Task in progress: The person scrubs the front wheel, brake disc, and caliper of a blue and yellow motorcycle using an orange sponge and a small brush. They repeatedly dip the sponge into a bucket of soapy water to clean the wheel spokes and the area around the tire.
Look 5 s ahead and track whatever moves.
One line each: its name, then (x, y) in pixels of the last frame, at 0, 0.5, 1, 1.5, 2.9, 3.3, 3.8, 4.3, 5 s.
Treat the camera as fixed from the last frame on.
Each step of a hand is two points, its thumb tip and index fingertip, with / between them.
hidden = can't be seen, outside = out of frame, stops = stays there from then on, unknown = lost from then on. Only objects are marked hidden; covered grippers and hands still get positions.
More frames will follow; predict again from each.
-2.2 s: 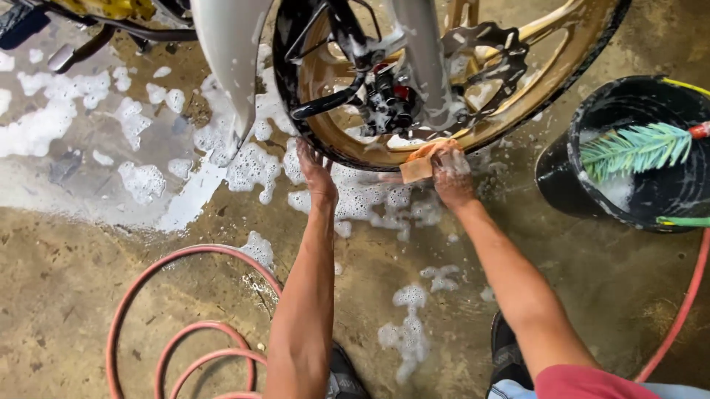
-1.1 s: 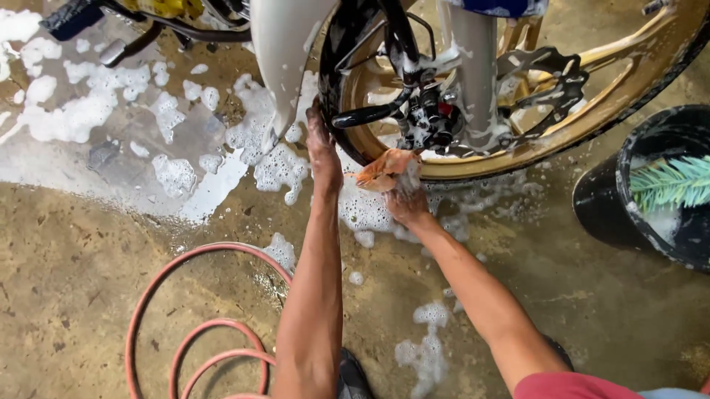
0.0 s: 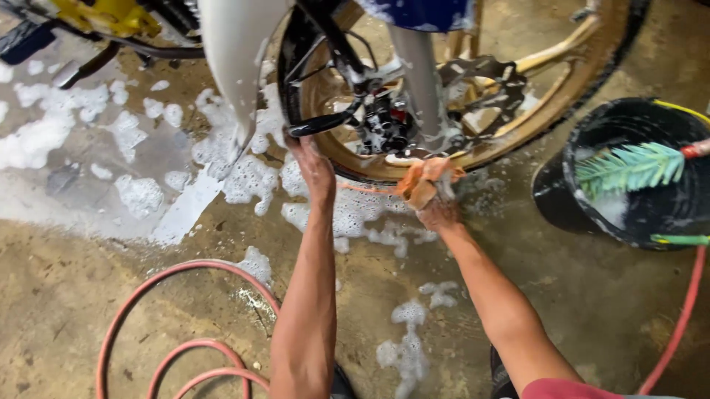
orange sponge cloth: (426, 181) (577, 102) outside outside outside outside (533, 115) (403, 178) (317, 55)
left hand: (306, 134)/(290, 120) (302, 142)/(293, 128) (290, 133)/(295, 122) (326, 83)/(271, 40) (329, 92)/(287, 71) (317, 88)/(277, 66) (322, 130)/(276, 117) (321, 140)/(307, 126) (292, 110)/(281, 75)
right hand: (430, 174)/(425, 169) (544, 80)/(560, 87) outside outside outside outside (516, 114)/(549, 119) (391, 175)/(394, 171) (301, 114)/(305, 99)

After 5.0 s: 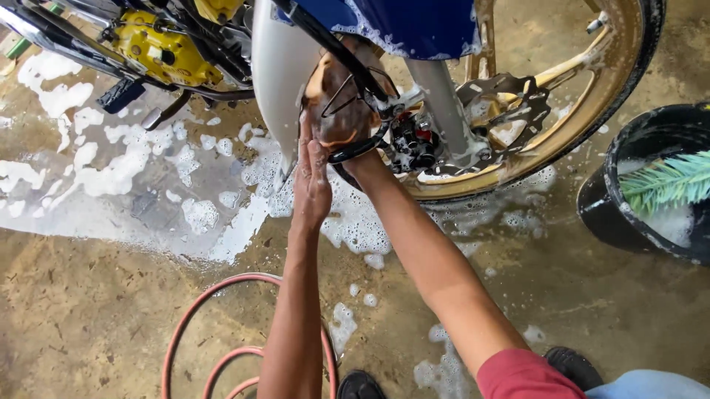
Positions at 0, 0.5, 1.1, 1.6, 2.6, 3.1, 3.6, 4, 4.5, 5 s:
orange sponge cloth: (338, 89) (383, 193) (445, 163) (403, 128) (477, 164) (452, 111) (464, 103) (452, 145) (440, 120) (438, 100)
left hand: (312, 142)/(304, 112) (323, 143)/(324, 122) (369, 127)/(370, 151) (387, 144)/(384, 143) (415, 162)/(390, 127) (433, 169)/(440, 158) (457, 128)/(465, 116) (422, 160)/(429, 146) (437, 150)/(444, 133) (426, 148)/(432, 116)
right hand: (326, 141)/(329, 127) (405, 186)/(391, 183) (450, 158)/(457, 140) (397, 136)/(396, 102) (455, 138)/(459, 135) (446, 129)/(450, 109) (441, 124)/(449, 90) (441, 149)/(457, 129) (438, 141)/(440, 106) (439, 119)/(433, 102)

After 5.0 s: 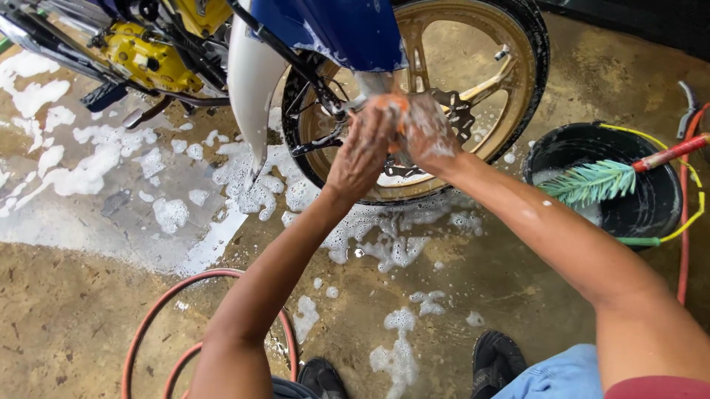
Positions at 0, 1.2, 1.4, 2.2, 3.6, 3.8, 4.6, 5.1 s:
orange sponge cloth: (388, 111) (413, 135) (411, 134) (517, 169) (376, 147) (375, 142) (408, 175) (390, 159)
small wooden-handled paintbrush: hidden hidden hidden hidden hidden hidden (461, 142) (401, 125)
left hand: (380, 150)/(385, 124) (431, 162)/(435, 144) (414, 150)/(415, 134) (506, 172)/(516, 163) (380, 156)/(359, 139) (363, 148)/(358, 140) (394, 170)/(402, 158) (380, 137)/(391, 147)
right hand: (389, 126)/(385, 112) (531, 163)/(545, 169) (552, 201)/(553, 203) (500, 185)/(504, 186) (536, 212)/(540, 197) (521, 217)/(521, 213) (487, 158)/(473, 135) (398, 135)/(390, 118)

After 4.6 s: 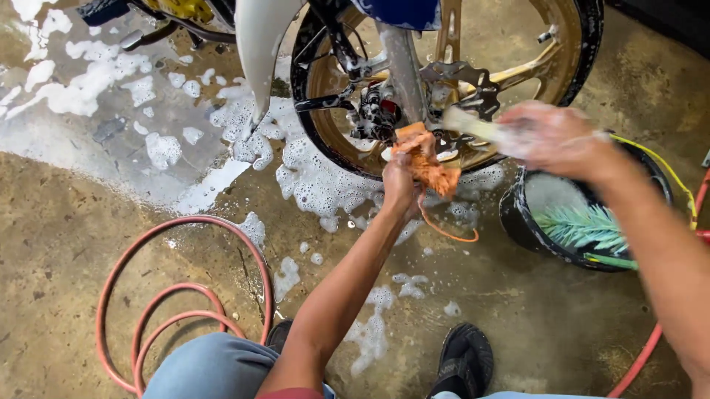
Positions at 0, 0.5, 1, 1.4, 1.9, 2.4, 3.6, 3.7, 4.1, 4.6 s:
orange sponge cloth: (424, 157) (408, 136) (358, 114) (347, 116) (317, 114) (361, 109) (329, 116) (366, 121) (351, 101) (344, 117)
small wooden-handled paintbrush: (488, 131) (429, 101) (404, 131) (415, 115) (422, 103) (433, 122) (422, 121) (417, 112) (399, 122) (376, 129)
left hand: (410, 149)/(421, 137) (403, 110)/(412, 123) (343, 107)/(354, 108) (340, 124)/(342, 120) (324, 124)/(310, 113) (372, 130)/(369, 135) (340, 125)/(345, 119) (356, 129)/(364, 116) (364, 121)/(351, 107) (342, 104)/(336, 97)
right hand: (512, 153)/(502, 126) (423, 111)/(418, 91) (396, 118)/(394, 111) (400, 111)/(410, 100) (404, 104)/(407, 99) (414, 119)/(420, 106) (406, 116)/(405, 105) (401, 109)/(399, 100) (387, 137)/(392, 117) (368, 121)/(370, 116)

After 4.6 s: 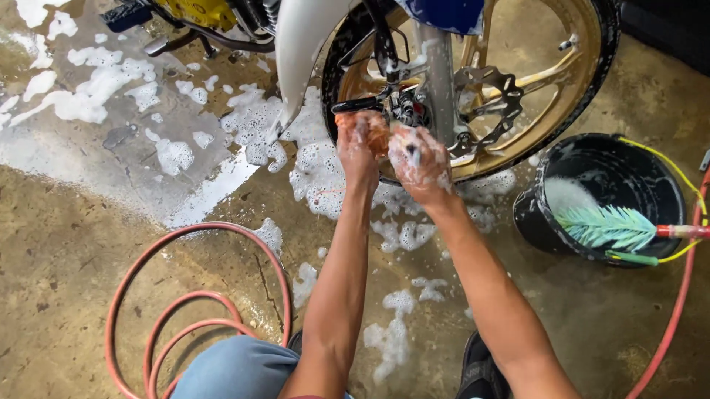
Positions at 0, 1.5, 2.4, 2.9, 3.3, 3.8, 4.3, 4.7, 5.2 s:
orange sponge cloth: (365, 130) (397, 112) (395, 107) (403, 110) stops
small wooden-handled paintbrush: (404, 142) (467, 116) (462, 125) (514, 128) (505, 105) (513, 101) (503, 110) (498, 114) (515, 130)
left hand: (364, 117)/(357, 110) (418, 126)/(418, 123) (401, 125)/(399, 105) (414, 123)/(410, 103) (414, 127)/(407, 107) (413, 125)/(400, 104) (412, 128)/(403, 104) (410, 125)/(396, 104) (416, 124)/(406, 102)
right hand: (395, 134)/(398, 129) (444, 119)/(446, 112) (441, 120)/(449, 120) (489, 127)/(491, 119) (484, 103)/(479, 105) (492, 96)/(493, 87) (482, 109)/(482, 105) (485, 110)/(484, 104) (496, 124)/(494, 122)

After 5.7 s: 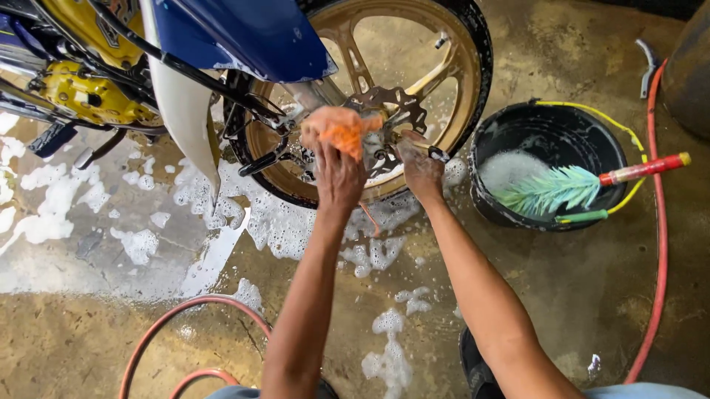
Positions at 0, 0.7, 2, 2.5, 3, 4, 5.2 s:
small wooden-handled paintbrush: (413, 145) (434, 137) (412, 120) (394, 120) (431, 137) (426, 146) (429, 170)
left hand: (358, 151)/(355, 134) (352, 159)/(353, 143) (356, 168)/(360, 144) (351, 167)/(352, 152) (352, 167)/(363, 151) (354, 164)/(356, 144) (355, 161)/(359, 137)
right hand: (401, 146)/(399, 140) (408, 131)/(419, 125) (388, 124)/(386, 118) (378, 124)/(377, 120) (420, 137)/(416, 136) (404, 142)/(401, 136) (413, 162)/(408, 152)

